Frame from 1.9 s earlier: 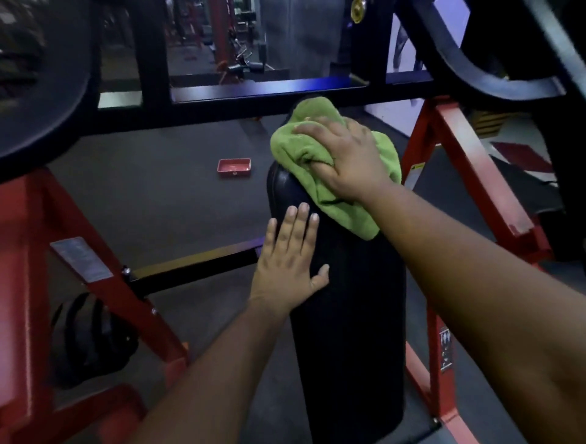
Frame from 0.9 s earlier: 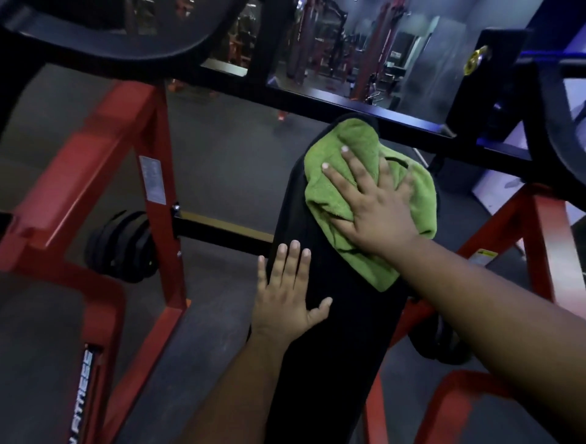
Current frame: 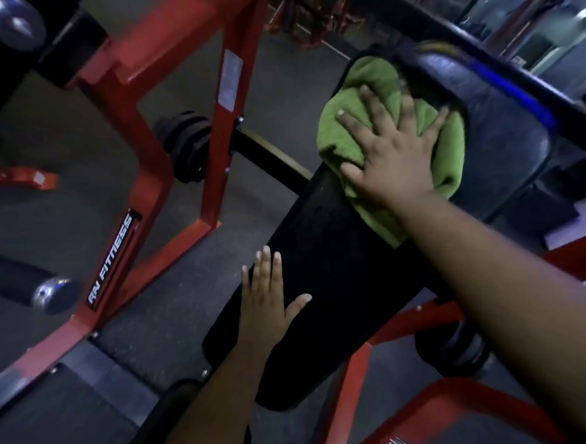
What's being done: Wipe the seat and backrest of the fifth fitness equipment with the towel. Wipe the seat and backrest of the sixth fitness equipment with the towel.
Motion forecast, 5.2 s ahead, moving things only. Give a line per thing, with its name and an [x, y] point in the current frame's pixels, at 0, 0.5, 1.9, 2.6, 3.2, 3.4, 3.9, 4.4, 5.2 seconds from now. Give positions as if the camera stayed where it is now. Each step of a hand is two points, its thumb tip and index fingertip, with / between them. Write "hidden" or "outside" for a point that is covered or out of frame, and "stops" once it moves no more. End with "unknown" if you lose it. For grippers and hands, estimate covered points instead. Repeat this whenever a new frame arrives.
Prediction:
green and dark grey towel: [390, 146] [344, 207] [276, 402] outside outside hidden hidden hidden hidden
left hand: [306, 293]/[272, 255] [279, 340]/[244, 305] outside outside unknown
right hand: [341, 163]/[346, 110] [314, 227]/[307, 175] [259, 430]/[249, 422] outside outside unknown

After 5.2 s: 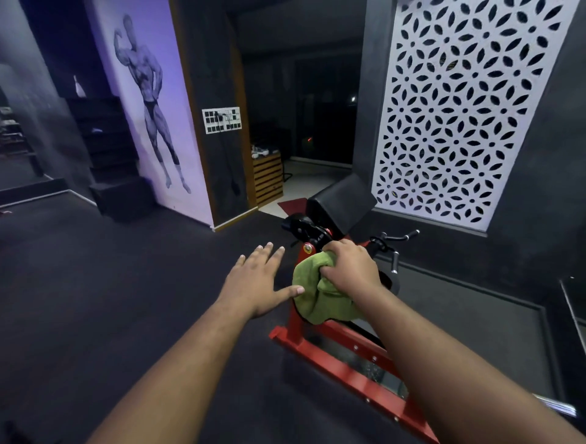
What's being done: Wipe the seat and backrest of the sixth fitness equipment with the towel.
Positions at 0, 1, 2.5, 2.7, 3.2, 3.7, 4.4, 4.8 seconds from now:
green and dark grey towel: [328, 288] [271, 199] [264, 189] [260, 188] [266, 187] [261, 188] [260, 184] [261, 182]
left hand: [302, 286]/[281, 242] [256, 195]/[252, 182] [262, 179]/[261, 180] [262, 178]/[258, 178] [261, 173]/[257, 175] [268, 180]/[267, 178] [267, 176]/[268, 174] [263, 171]/[262, 167]
right hand: [323, 267]/[322, 248] [273, 191]/[273, 184] [267, 184]/[272, 184] [273, 181]/[278, 183] [275, 185]/[284, 187] [270, 178]/[271, 176] [267, 173]/[270, 174] [272, 183]/[279, 182]

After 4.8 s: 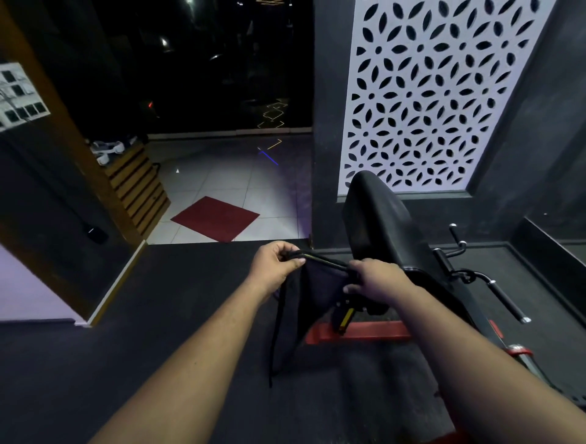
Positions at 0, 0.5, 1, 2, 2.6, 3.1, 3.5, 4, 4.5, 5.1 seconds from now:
green and dark grey towel: [311, 298] [328, 269] [324, 303] [358, 281] [384, 220] [404, 175] [384, 190] [384, 182] [399, 193] [408, 207]
left hand: [302, 264]/[299, 255] [293, 229]/[296, 231] [306, 266]/[307, 260] [330, 264]/[330, 247] [355, 198]/[349, 200] [365, 184]/[360, 180] [362, 187]/[358, 180] [377, 187]/[366, 177] [377, 188]/[368, 178] [382, 191]/[381, 182]
right hand: [343, 288]/[353, 275] [344, 237]/[351, 220] [347, 239]/[337, 239] [382, 270]/[379, 256] [396, 190]/[399, 191] [387, 164]/[392, 162] [367, 183]/[378, 178] [378, 173]/[379, 170] [390, 188]/[391, 187] [399, 202]/[400, 202]

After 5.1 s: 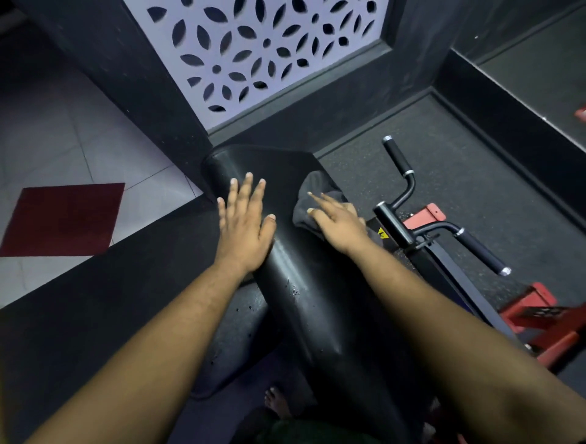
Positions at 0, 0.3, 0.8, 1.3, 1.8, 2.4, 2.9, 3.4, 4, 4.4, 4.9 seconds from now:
green and dark grey towel: [328, 211] [351, 257] [350, 286] [408, 333] [419, 431] [368, 381] [329, 366] [304, 322] [262, 272] [259, 266] [247, 246]
left hand: [269, 215]/[258, 180] [274, 217]/[262, 186] [296, 256]/[293, 222] [333, 318]/[330, 277] [331, 314]/[330, 275] [300, 309]/[304, 265] [260, 287]/[279, 255] [226, 232]/[245, 202] [212, 195]/[235, 165] [209, 176]/[239, 168] [211, 173]/[242, 172]
right hand: [309, 212]/[309, 195] [337, 278]/[340, 245] [342, 303]/[336, 274] [395, 333]/[397, 315] [411, 430]/[417, 376] [329, 382]/[356, 328] [274, 337]/[310, 299] [252, 288]/[294, 259] [238, 229]/[286, 233] [248, 219]/[289, 243] [250, 217]/[271, 255]

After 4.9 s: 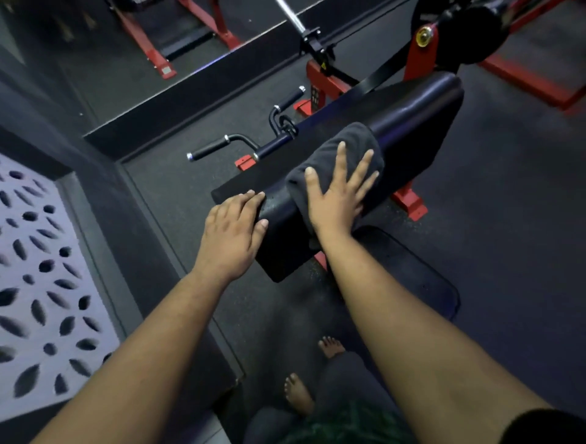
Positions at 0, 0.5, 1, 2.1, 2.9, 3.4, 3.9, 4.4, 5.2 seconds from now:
green and dark grey towel: [335, 174] [415, 126] [434, 132] [377, 171] [321, 218] [349, 254] [413, 259] [435, 282] [387, 248]
left hand: [262, 220]/[257, 195] [347, 179]/[347, 142] [372, 164]/[379, 126] [319, 202]/[319, 166] [260, 246]/[249, 212] [295, 264]/[278, 228] [397, 294]/[364, 271] [409, 308]/[382, 301] [402, 303]/[375, 298]
right hand: [309, 171]/[342, 147] [406, 106]/[430, 90] [432, 117]/[452, 113] [365, 177]/[377, 171] [294, 251]/[311, 232] [355, 275]/[341, 250] [428, 276]/[412, 258] [436, 297]/[429, 275] [391, 267]/[376, 249]

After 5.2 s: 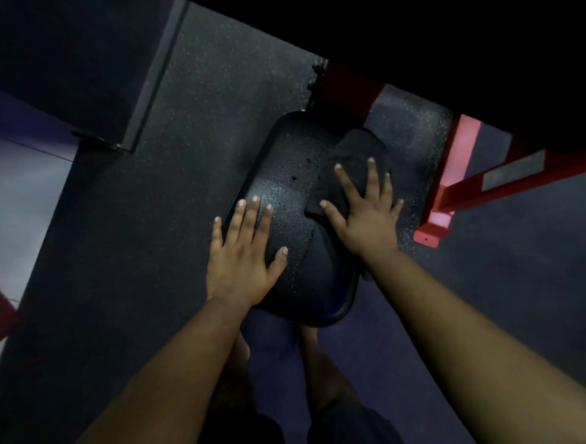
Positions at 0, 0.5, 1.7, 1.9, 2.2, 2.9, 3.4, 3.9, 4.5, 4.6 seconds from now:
green and dark grey towel: [353, 183] [317, 147] [308, 154] [258, 226] [268, 218] [263, 258] [329, 193] [349, 164] [410, 319] [440, 438]
left hand: [280, 246]/[262, 206] [278, 247]/[257, 206] [306, 279]/[260, 276] [323, 297]/[275, 308] [327, 299]/[278, 311] [345, 315]/[283, 321] [348, 313]/[275, 303] [353, 284]/[284, 277] outside outside
right hand: [324, 204]/[340, 169] [294, 178]/[290, 141] [271, 183]/[258, 146] [234, 271]/[207, 244] [279, 246]/[240, 224] [263, 300]/[231, 275] [321, 221]/[306, 185] [345, 189]/[333, 156] [414, 361]/[387, 333] outside/[422, 438]

